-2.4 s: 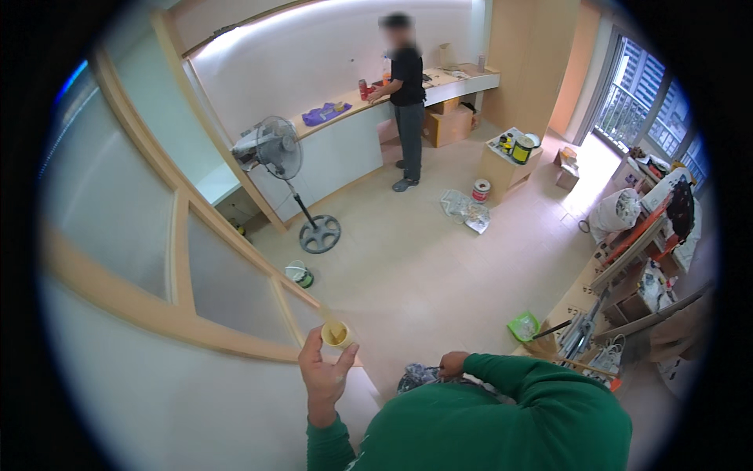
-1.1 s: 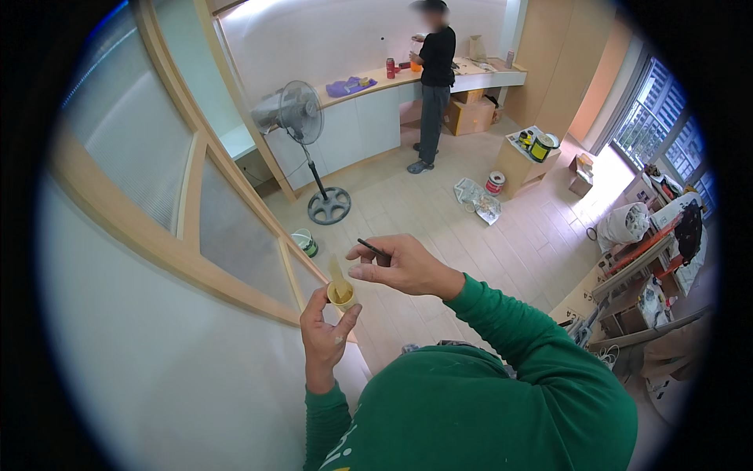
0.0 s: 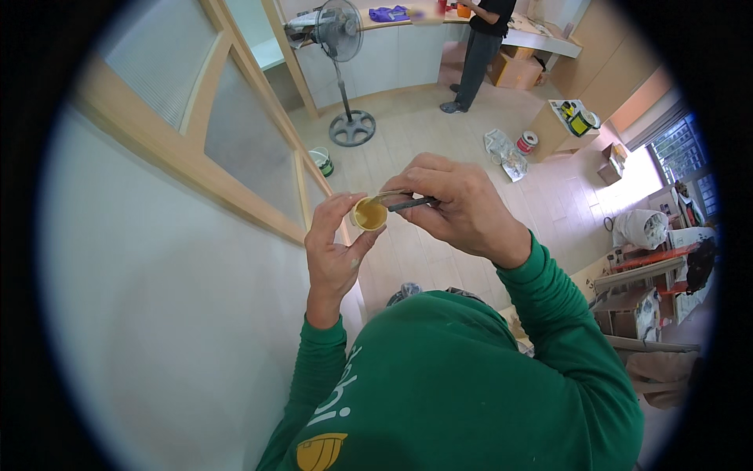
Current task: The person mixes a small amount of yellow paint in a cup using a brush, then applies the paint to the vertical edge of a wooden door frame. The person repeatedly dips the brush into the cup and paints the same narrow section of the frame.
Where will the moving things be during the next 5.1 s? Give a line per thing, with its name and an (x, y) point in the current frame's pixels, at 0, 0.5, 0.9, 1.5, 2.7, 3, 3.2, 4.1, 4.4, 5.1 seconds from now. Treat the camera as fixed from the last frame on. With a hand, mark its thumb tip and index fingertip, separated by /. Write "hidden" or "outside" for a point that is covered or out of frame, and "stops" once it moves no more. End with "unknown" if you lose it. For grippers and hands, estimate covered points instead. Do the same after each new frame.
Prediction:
small cup of yellow paint: (368, 214) (364, 215) (362, 216) (360, 215) (352, 214) (347, 212) (347, 215) (336, 211) (334, 210) (350, 197)
thin black paintbrush: (421, 203) (409, 216) (400, 201) (399, 213) (391, 207) (391, 210) (387, 203) (395, 182) (434, 191) (479, 195)
flat stirring stick: (381, 200) (380, 212) (377, 211) (374, 211) hidden hidden hidden (338, 198) (341, 194) (360, 184)
left hand: (378, 229)/(360, 197) (375, 228)/(358, 195) (369, 228)/(352, 199) (372, 230)/(353, 199) (365, 227)/(351, 201) (360, 226)/(347, 200) (360, 227)/(347, 202) (354, 223)/(341, 202) (351, 223)/(341, 204) (366, 215)/(350, 191)
right hand: (403, 208)/(391, 193) (388, 227)/(382, 210) (387, 211)/(375, 197) (384, 227)/(379, 210) (384, 217)/(383, 202) (379, 225)/(380, 208) (382, 214)/(383, 200) (373, 186)/(376, 168) (415, 200)/(431, 201) (488, 182)/(477, 195)

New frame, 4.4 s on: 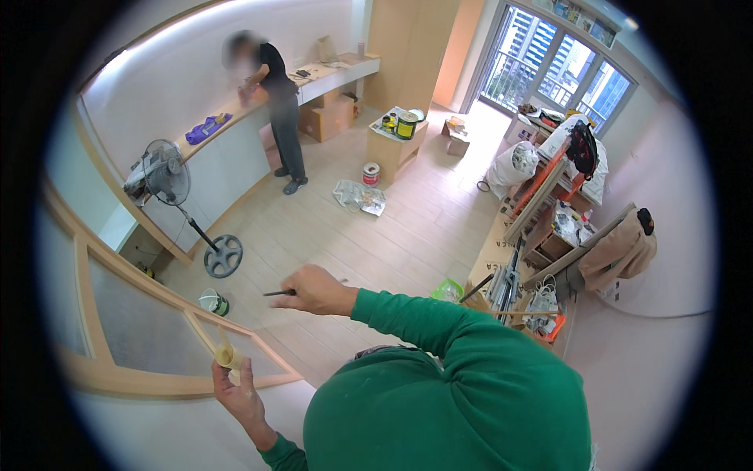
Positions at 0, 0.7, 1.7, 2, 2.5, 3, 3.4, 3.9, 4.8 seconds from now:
small cup of yellow paint: (228, 358) (230, 343) (242, 354) (241, 358) (245, 355) (249, 352) (250, 351) (248, 351) (242, 352)
thin black paintbrush: (292, 292) (324, 274) (281, 352) (289, 363) (266, 298) (267, 319) (258, 318) (253, 317) (261, 314)
flat stirring stick: (225, 343) (231, 328) (238, 359) (258, 364) (263, 361) (266, 357) (267, 355) (262, 355) (256, 356)
left hand: (246, 360)/(230, 350) (251, 349)/(227, 338) (258, 355)/(224, 345) (259, 357)/(222, 346) (260, 354)/(227, 344) (266, 355)/(232, 341) (267, 355)/(232, 340) (265, 355)/(232, 340) (260, 354)/(229, 344)
right hand: (281, 310)/(296, 300) (323, 259)/(324, 274) (260, 354)/(243, 348) (266, 376)/(247, 365) (257, 294)/(260, 300) (250, 345)/(249, 335) (241, 348)/(247, 336) (237, 346)/(242, 335) (240, 339)/(240, 333)

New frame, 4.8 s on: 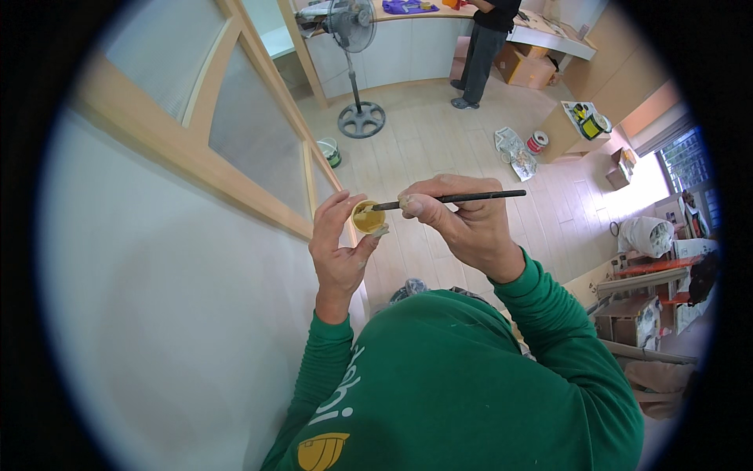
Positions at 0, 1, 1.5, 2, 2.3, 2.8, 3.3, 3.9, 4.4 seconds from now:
small cup of yellow paint: (368, 217) (366, 217) (367, 217) (367, 216) (364, 216) (364, 211) (330, 276) (346, 303) hidden
thin black paintbrush: (445, 199) (437, 211) (431, 211) (432, 211) (436, 212) (454, 125) (132, 187) (104, 228) (102, 308)
flat stirring stick: (380, 230) (378, 230) (378, 230) (378, 228) (375, 228) (380, 210) hidden hidden hidden
left hand: (384, 229)/(361, 200) (380, 229)/(358, 201) (380, 229)/(359, 201) (381, 228)/(358, 199) (380, 230)/(356, 203) (379, 225)/(352, 201) (350, 285)/(322, 270) (367, 317)/(338, 300) unknown
right hand: (404, 207)/(403, 201) (394, 216)/(396, 209) (388, 223)/(388, 208) (392, 221)/(391, 208) (404, 215)/(403, 210) (457, 141)/(448, 125) (192, 232)/(113, 198) (153, 263)/(75, 227) (140, 324)/(53, 294)

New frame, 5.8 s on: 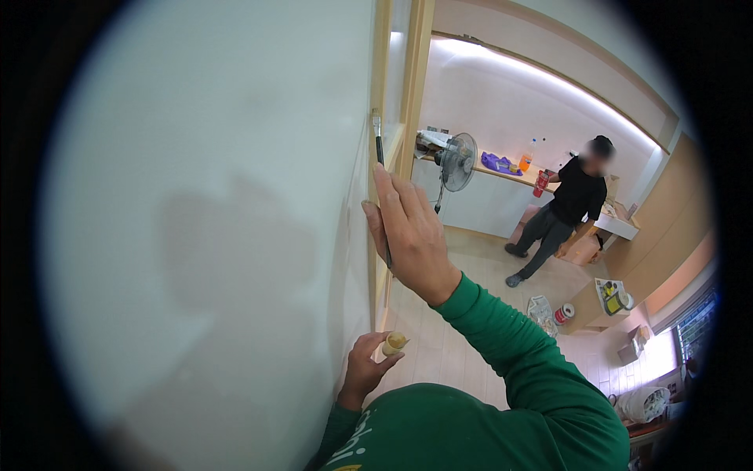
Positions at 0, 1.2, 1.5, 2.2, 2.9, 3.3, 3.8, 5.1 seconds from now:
small cup of yellow paint: (394, 344) (393, 344) (392, 339) (387, 328) (386, 330) (385, 327) (385, 326) (387, 334)
thin black paintbrush: (382, 186) (384, 167) (380, 161) (372, 170) (373, 188) (375, 196) (381, 195) (377, 162)
flat stirring stick: (404, 340) (403, 341) (402, 336) (397, 326) (396, 326) (395, 324) (395, 324) (397, 331)
left hand: (402, 357)/(389, 336) (402, 358)/(391, 336) (400, 352)/(388, 332) (395, 342)/(383, 321) (394, 342)/(382, 321) (394, 340)/(381, 320) (393, 338)/(381, 319) (396, 348)/(384, 328)
right hand: (370, 208)/(382, 167) (373, 188)/(382, 143) (367, 177)/(380, 138) (362, 187)/(370, 151) (364, 204)/(371, 170) (365, 214)/(373, 180) (373, 214)/(378, 177) (369, 184)/(376, 147)

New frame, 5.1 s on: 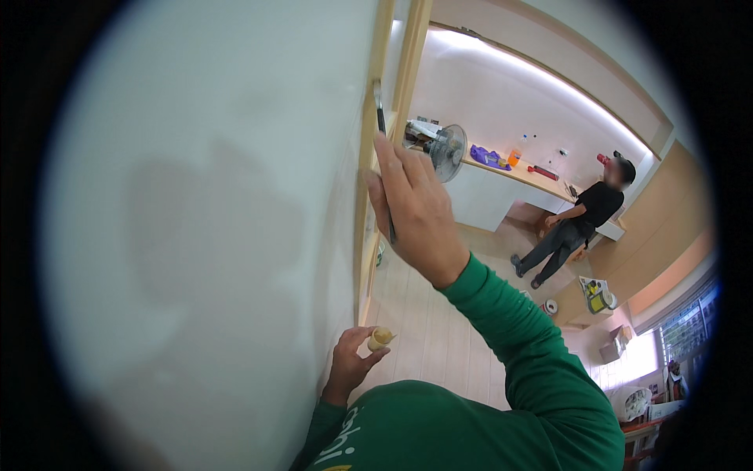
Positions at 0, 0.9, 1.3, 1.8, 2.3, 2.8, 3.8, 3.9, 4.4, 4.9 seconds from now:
small cup of yellow paint: (379, 339) (378, 338) (377, 338) (378, 339) (377, 338) (377, 340) (385, 356) (392, 365) (402, 383) (410, 394)
thin black paintbrush: (385, 159) (377, 213) (375, 229) (377, 231) (380, 225) (380, 218) (391, 249) (401, 282) (434, 291) (449, 311)
flat stirring stick: (389, 336) (389, 334) (388, 334) (389, 336) (389, 336) (388, 338) (398, 353) (403, 362) (413, 378) (421, 390)
left hand: (388, 353)/(375, 332) (387, 351)/(373, 330) (386, 351)/(373, 331) (386, 352)/(373, 332) (386, 352)/(373, 332) (386, 354)/(372, 333) (395, 370)/(381, 350) (400, 377)/(385, 356) (412, 395)/(396, 374) (420, 406)/(406, 385)
right hand: (373, 183)/(385, 141) (368, 230)/(375, 193) (366, 246)/(373, 211) (369, 252)/(376, 216) (372, 247)/(378, 210) (372, 242)/(377, 205) (384, 275)/(389, 237) (393, 298)/(398, 262) (423, 306)/(435, 267) (437, 327)/(453, 290)

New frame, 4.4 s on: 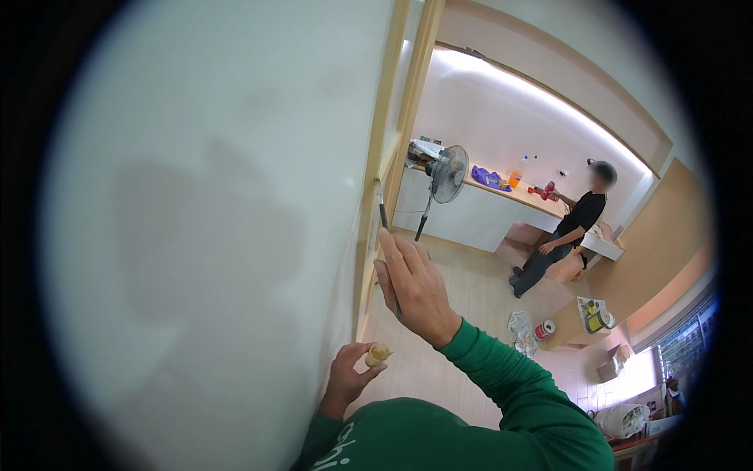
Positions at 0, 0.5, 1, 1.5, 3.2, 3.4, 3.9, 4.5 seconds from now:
small cup of yellow paint: (376, 356) (383, 367) (383, 368) (367, 351) (445, 312) (442, 311) stops
thin black paintbrush: (388, 243) (395, 252) (388, 288) (432, 292) (499, 292) (507, 283) (496, 279) (482, 283)
flat stirring stick: (387, 352) (394, 364) (394, 365) (373, 360) (450, 327) (448, 325) (447, 324) (448, 319)
left hand: (385, 368)/(372, 347) (392, 379)/(380, 358) (391, 381)/(379, 360) (376, 364)/(365, 346) (442, 324)/(450, 295) (441, 323)/(445, 294) (437, 323)/(442, 294) (436, 321)/(438, 296)
right hand: (381, 258)/(387, 221) (388, 269)/(395, 231) (381, 303)/(386, 270) (428, 298)/(429, 276) (480, 296)/(480, 294) (488, 286)/(486, 287) (475, 287)/(476, 287) (464, 294)/(470, 292)

